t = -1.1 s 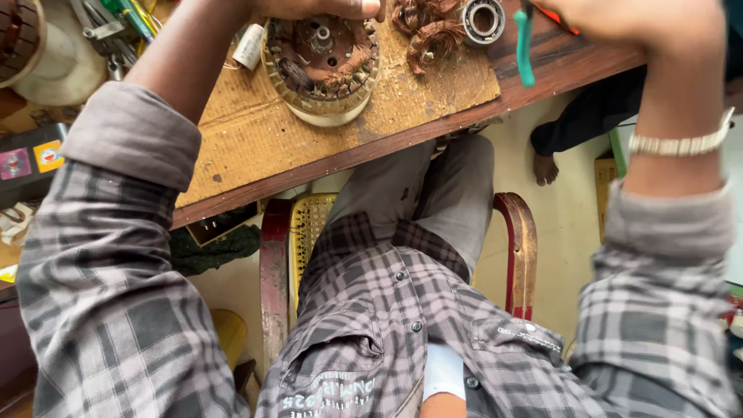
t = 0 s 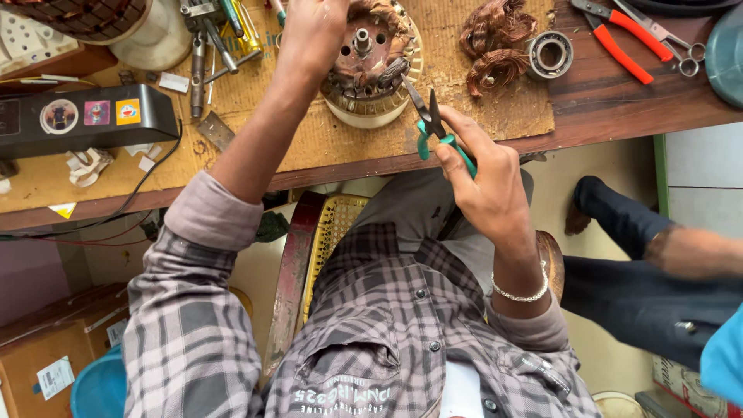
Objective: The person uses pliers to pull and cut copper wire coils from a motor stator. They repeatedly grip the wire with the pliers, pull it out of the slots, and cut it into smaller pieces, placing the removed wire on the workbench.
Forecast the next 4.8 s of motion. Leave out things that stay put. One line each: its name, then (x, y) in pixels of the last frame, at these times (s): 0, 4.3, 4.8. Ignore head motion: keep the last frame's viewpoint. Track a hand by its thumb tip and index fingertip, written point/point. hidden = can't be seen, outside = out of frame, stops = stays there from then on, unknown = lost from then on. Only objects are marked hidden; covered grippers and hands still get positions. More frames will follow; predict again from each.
teal-handled long-nose pliers: (435, 130) (441, 161) (436, 154)
small darkened copper wire coil: (394, 72) (416, 104) (417, 83)
right hand: (440, 146)/(443, 108) (435, 212)/(435, 195) (448, 209)/(433, 192)

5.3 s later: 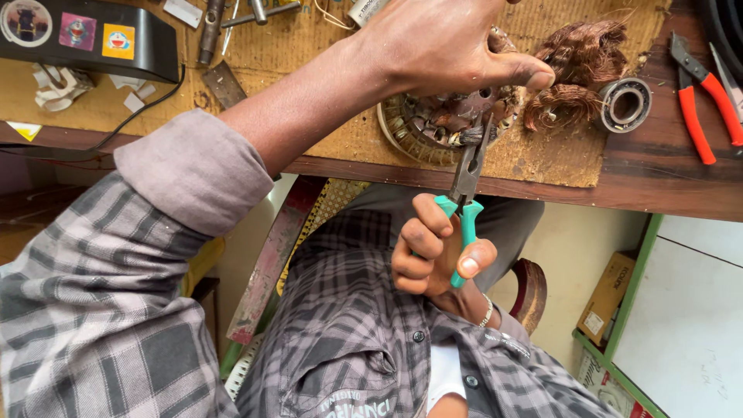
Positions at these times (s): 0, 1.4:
teal-handled long-nose pliers: (464, 195) (491, 193)
round motor stator with copper windings: (447, 93) (472, 95)
small darkened copper wire coil: (474, 136) (492, 143)
left hand: (541, 82)/(499, 12) (483, 32)/(477, 35)
right hand: (469, 271)/(447, 234) (485, 221)/(523, 165)

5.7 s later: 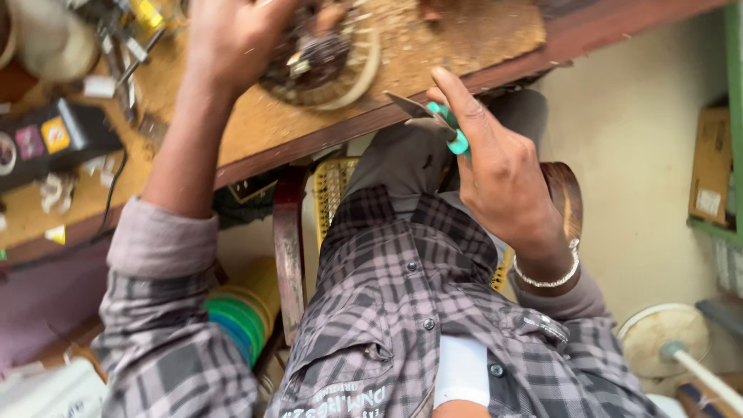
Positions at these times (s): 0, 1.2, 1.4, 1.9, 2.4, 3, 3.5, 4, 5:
teal-handled long-nose pliers: (434, 122) (461, 168) (461, 153) (456, 161) (425, 193) (357, 132) (353, 137) (361, 135) (366, 132)
round motor stator with copper windings: hidden (315, 36) (306, 37) (298, 32) (305, 58) (304, 42) (297, 51) (304, 53) (315, 49)
small darkened copper wire coil: (319, 52) (319, 52) (319, 52) (319, 52) (319, 52) (319, 52) (319, 52) (323, 88) (312, 76)
right hand: (464, 142)/(446, 75) (448, 192)/(441, 163) (450, 178)/(445, 151) (453, 182)/(440, 155) (417, 220)/(401, 174) (368, 163)/(332, 136) (391, 164)/(326, 139) (395, 164)/(344, 143) (376, 166)/(360, 172)

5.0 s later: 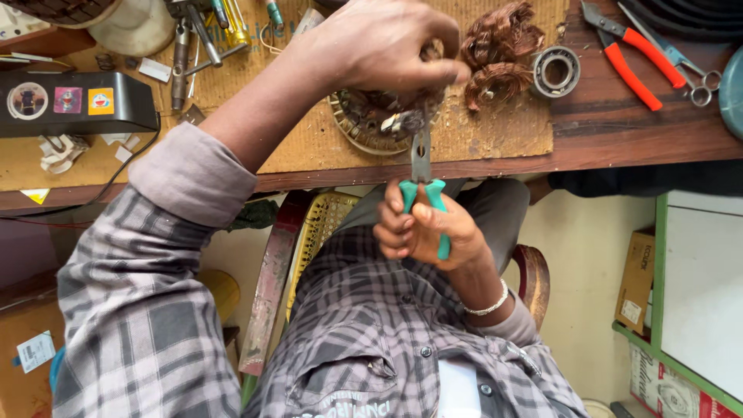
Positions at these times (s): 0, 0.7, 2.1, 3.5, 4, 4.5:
teal-handled long-nose pliers: (421, 176) (420, 170) (404, 181) (415, 175) (422, 169) (426, 184)
small darkened copper wire coil: (405, 121) (410, 138) (398, 131) (396, 137) (402, 145) (408, 148)
right hand: (425, 209)/(403, 210) (406, 180)/(414, 164) (386, 204)/(386, 207) (385, 194)/(392, 204) (399, 176)/(411, 156) (415, 208)/(382, 187)

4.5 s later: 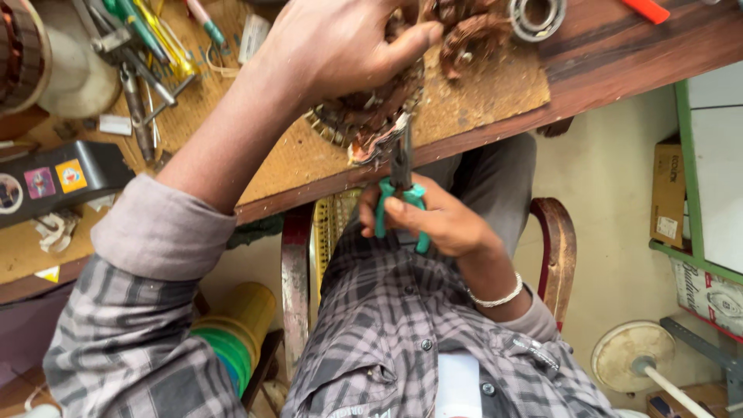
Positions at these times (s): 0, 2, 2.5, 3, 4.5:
teal-handled long-nose pliers: (401, 182) hidden (622, 29) (591, 45) (591, 45)
round motor stator with copper windings: hidden (361, 78) (352, 74) (329, 83) hidden
small darkened copper wire coil: (378, 142) hidden (481, 4) stops

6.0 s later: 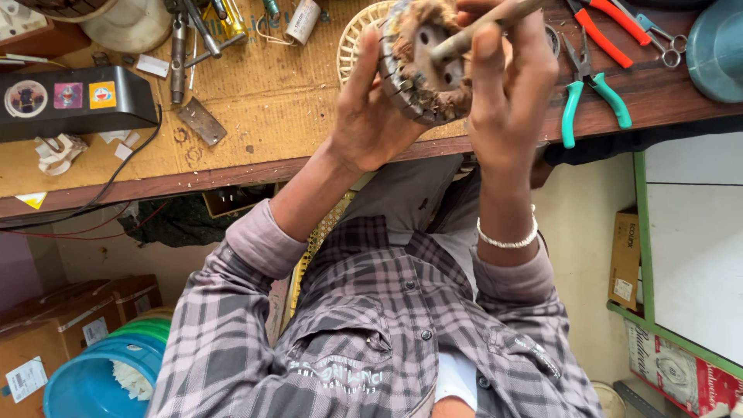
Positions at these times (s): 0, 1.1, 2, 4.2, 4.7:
red-handled wire cutter: (601, 26) hidden (626, 141) (424, 154) (424, 129)
round motor stator with copper windings: (430, 60) (407, 57) (407, 57) (421, 76) (411, 65)
left hand: (368, 35)/(445, 28) (381, 170)/(384, 153) (524, 203)/(534, 143) (465, 63)/(445, 35) (458, 41)/(437, 26)

